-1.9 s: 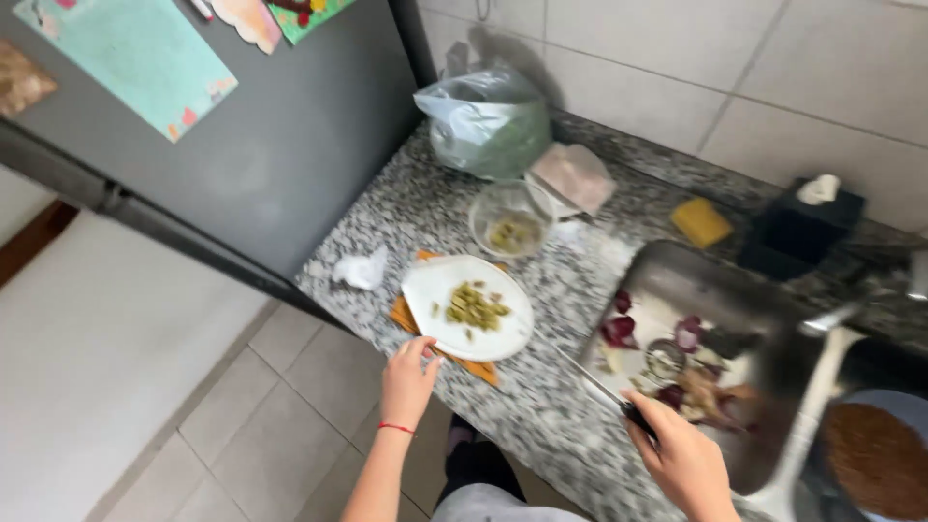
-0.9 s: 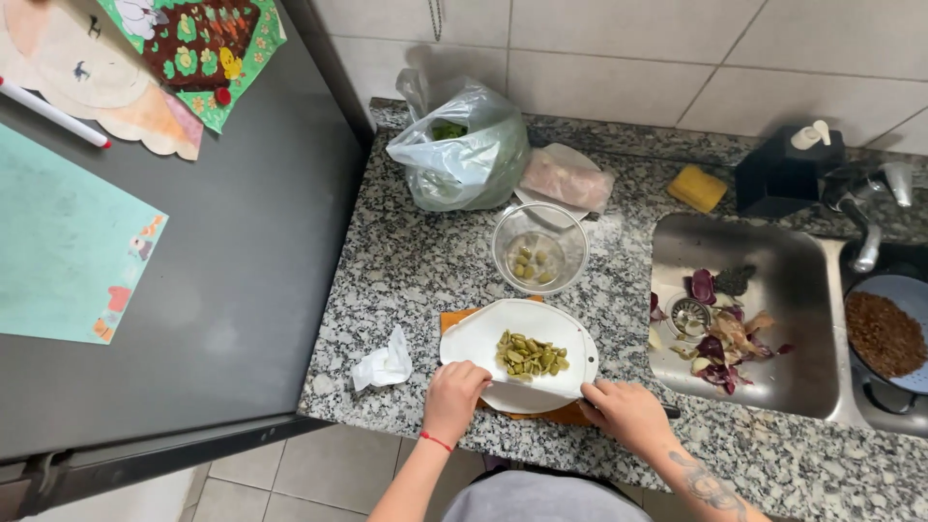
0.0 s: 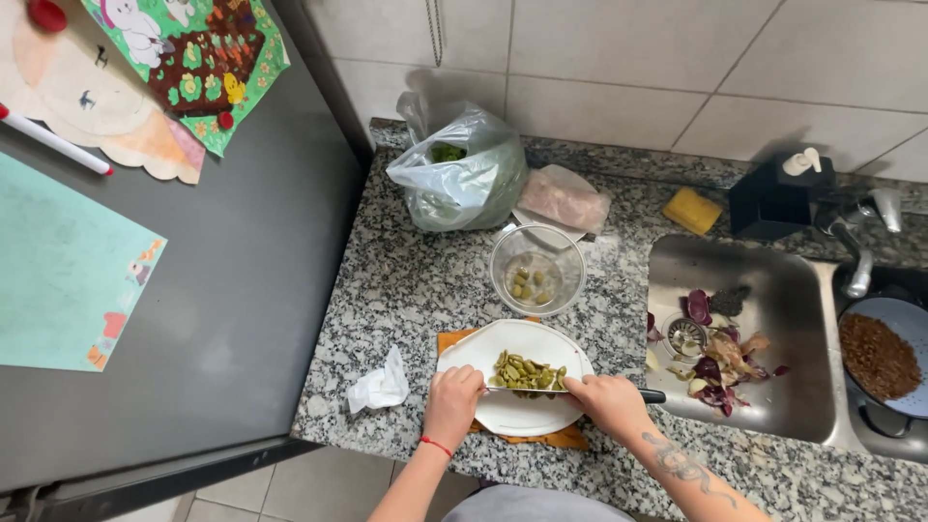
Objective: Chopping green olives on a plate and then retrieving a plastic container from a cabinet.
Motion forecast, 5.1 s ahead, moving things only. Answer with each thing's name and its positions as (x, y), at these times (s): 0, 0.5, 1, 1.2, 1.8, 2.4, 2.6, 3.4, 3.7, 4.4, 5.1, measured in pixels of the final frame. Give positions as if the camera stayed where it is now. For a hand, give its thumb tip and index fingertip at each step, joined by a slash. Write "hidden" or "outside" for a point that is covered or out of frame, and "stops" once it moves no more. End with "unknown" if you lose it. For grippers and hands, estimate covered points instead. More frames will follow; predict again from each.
large knife with black handle: (568, 393) (578, 370) (570, 388) (572, 405) (564, 393) (561, 379) (569, 415) (562, 389) (559, 386) (569, 378) (597, 417)
left hand: (484, 391)/(476, 399) (489, 380)/(484, 363) (485, 394)/(484, 371) (487, 401)/(484, 391) (476, 383)/(475, 391) (483, 384)/(477, 391) (486, 407)/(486, 415) (482, 390)/(474, 395) (485, 386)/(475, 390) (498, 388)/(498, 381) (524, 397)/(534, 392)
right hand: (563, 397)/(579, 396) (588, 375)/(603, 379) (575, 391)/(594, 396) (571, 407)/(591, 412) (559, 393)/(575, 391) (561, 387)/(571, 380) (571, 412)/(572, 390) (559, 394)/(572, 387) (563, 389)/(569, 382) (568, 377)/(583, 378) (626, 435)/(606, 419)

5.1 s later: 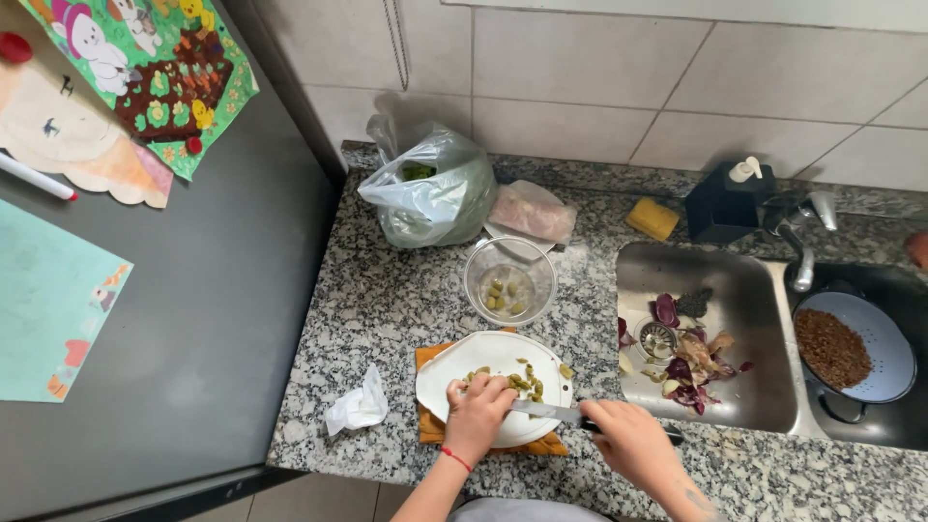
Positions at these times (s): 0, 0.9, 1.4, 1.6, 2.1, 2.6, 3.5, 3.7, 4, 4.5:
large knife with black handle: (577, 418) (620, 434) (571, 427) (543, 411) (535, 397) (536, 389) (532, 373) (530, 373) (532, 351) (536, 375)
pile of chopped green olives: (513, 384) (530, 394) (500, 385) stops
left hand: (506, 402)/(515, 397) (521, 378)/(534, 369) (492, 407)/(496, 394) (474, 414)/(467, 416) (466, 398)/(456, 406) (464, 398)/(453, 401) (460, 382)/(455, 383) (460, 380)/(455, 382) (459, 369)/(453, 373) (462, 381)/(453, 388)
right hand: (605, 434)/(585, 419) (656, 477)/(652, 457) (585, 434)/(591, 435) (566, 418)/(550, 407) (549, 399)/(541, 392) (541, 392)/(535, 387) (537, 377)/(528, 367) (533, 376)/(525, 365) (537, 363)/(528, 356) (533, 379)/(538, 370)

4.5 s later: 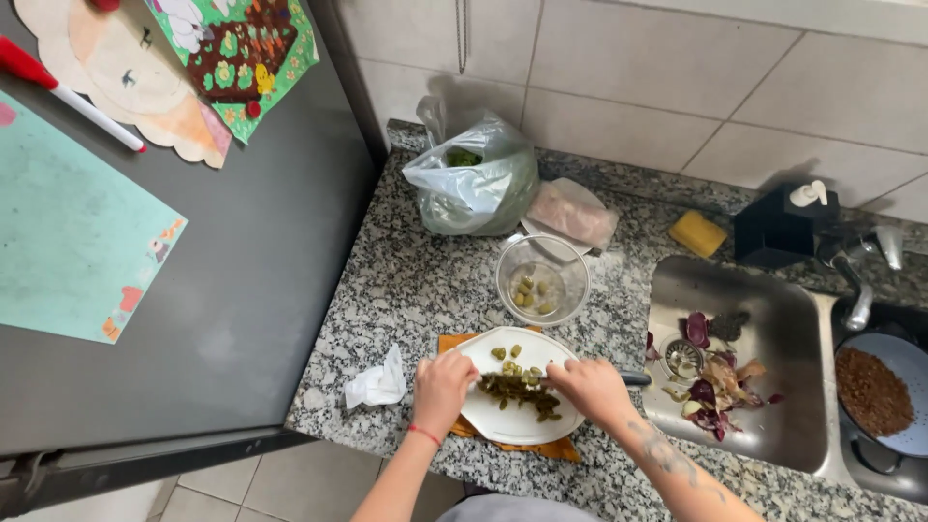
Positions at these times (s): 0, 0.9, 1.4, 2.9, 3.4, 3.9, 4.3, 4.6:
large knife with black handle: (554, 377) (544, 365) (563, 395) (549, 387) (548, 371) (569, 373) (584, 369) (588, 359)
left hand: (480, 374)/(470, 379) (479, 376)/(469, 377) (487, 391)/(480, 402) (476, 382)/(468, 391) (476, 379)/(467, 387) (562, 424)/(575, 421) (577, 436)/(578, 427) (572, 426)/(560, 426)
right hand: (551, 381)/(556, 373) (547, 370)/(548, 365) (571, 404)/(568, 400) (548, 385)/(552, 381) (539, 377)/(550, 369) (568, 378)/(588, 383) (583, 371)/(596, 378) (586, 365)/(600, 373)

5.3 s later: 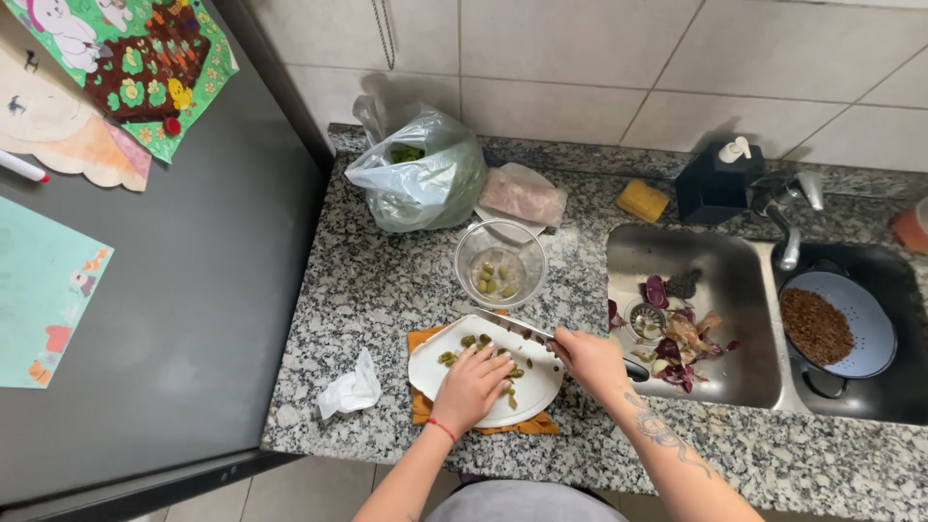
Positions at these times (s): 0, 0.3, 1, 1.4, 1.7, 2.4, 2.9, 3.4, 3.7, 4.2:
large knife with black handle: (555, 339) (555, 345) (536, 378) (532, 384) (527, 369) (522, 360) (527, 355) (528, 367) (528, 380) (527, 378)
left hand: (507, 381)/(511, 365) (452, 370)/(455, 341) (451, 389)/(451, 382) (443, 381)/(439, 390) (443, 376)/(440, 386) (441, 375)/(434, 378) (448, 360)/(441, 361) (450, 373)/(441, 370) (449, 379)/(442, 387) (449, 367)/(440, 375)
right hand: (555, 341)/(566, 354) (554, 345)/(565, 357) (545, 383)/(543, 384) (547, 385)/(530, 379) (536, 380)/(528, 368) (524, 359)/(517, 354) (533, 347)/(526, 344) (526, 371)/(531, 367) (534, 389)/(530, 378) (528, 382)/(532, 370)

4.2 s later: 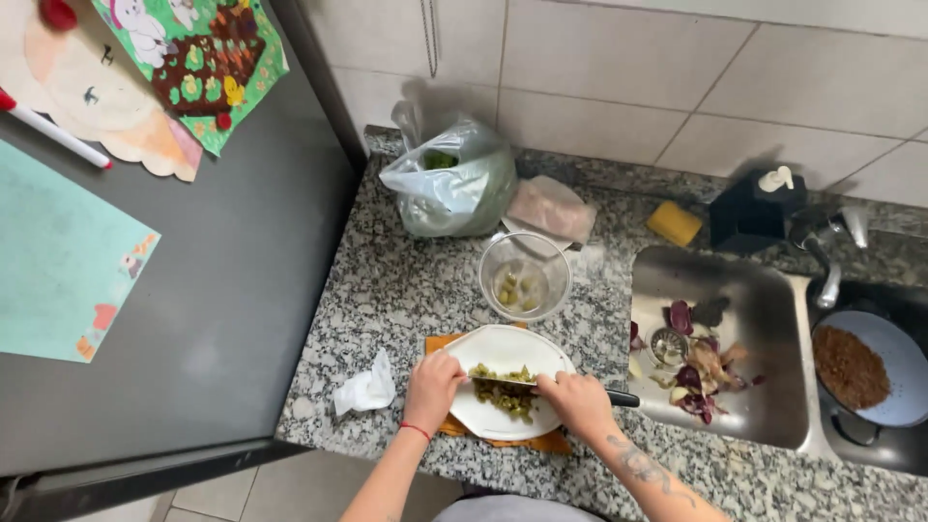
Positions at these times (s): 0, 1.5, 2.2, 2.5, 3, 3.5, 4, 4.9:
large knife with black handle: (542, 387) (539, 391) (538, 386) (540, 375) (536, 357) (535, 361) (533, 372) (541, 379)
right hand: (542, 392)/(547, 380) (541, 396)/(544, 386) (539, 383)/(535, 374) (534, 379)/(538, 373) (540, 369)/(540, 363) (539, 369)/(534, 365) (537, 381)/(530, 372) (541, 381)/(547, 376)

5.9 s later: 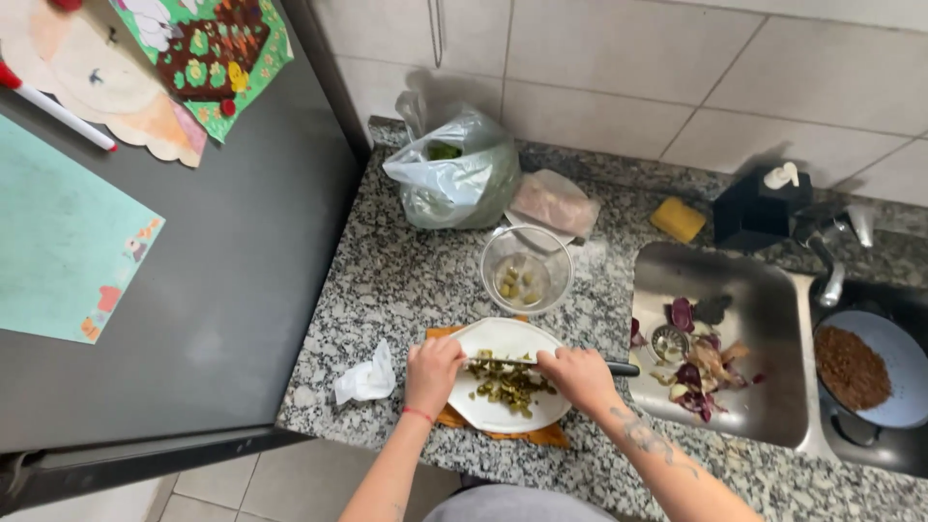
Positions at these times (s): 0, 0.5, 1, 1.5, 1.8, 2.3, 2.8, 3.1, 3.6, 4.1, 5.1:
large knife with black handle: (542, 364) (537, 373) (542, 385) (543, 377) (542, 370) (544, 375) (542, 371) (538, 378) (542, 383) (545, 373) (531, 391)
left hand: (466, 364)/(458, 364) (458, 374)/(448, 375) (459, 378)/(451, 383) (464, 374)/(456, 374) (466, 369)/(457, 369) (472, 353)/(462, 353) (464, 366)/(455, 375) (461, 371)/(452, 380) (467, 367)/(458, 375) (473, 366)/(461, 366) (533, 403)/(542, 378)
right hand: (542, 369)/(545, 367) (530, 378)/(530, 367) (537, 391)/(549, 387) (536, 381)/(544, 377) (540, 377)/(547, 376) (543, 374)/(543, 367) (537, 384)/(546, 378) (533, 386)/(545, 384) (540, 387)/(549, 382) (548, 373)/(545, 366) (555, 406)/(564, 400)

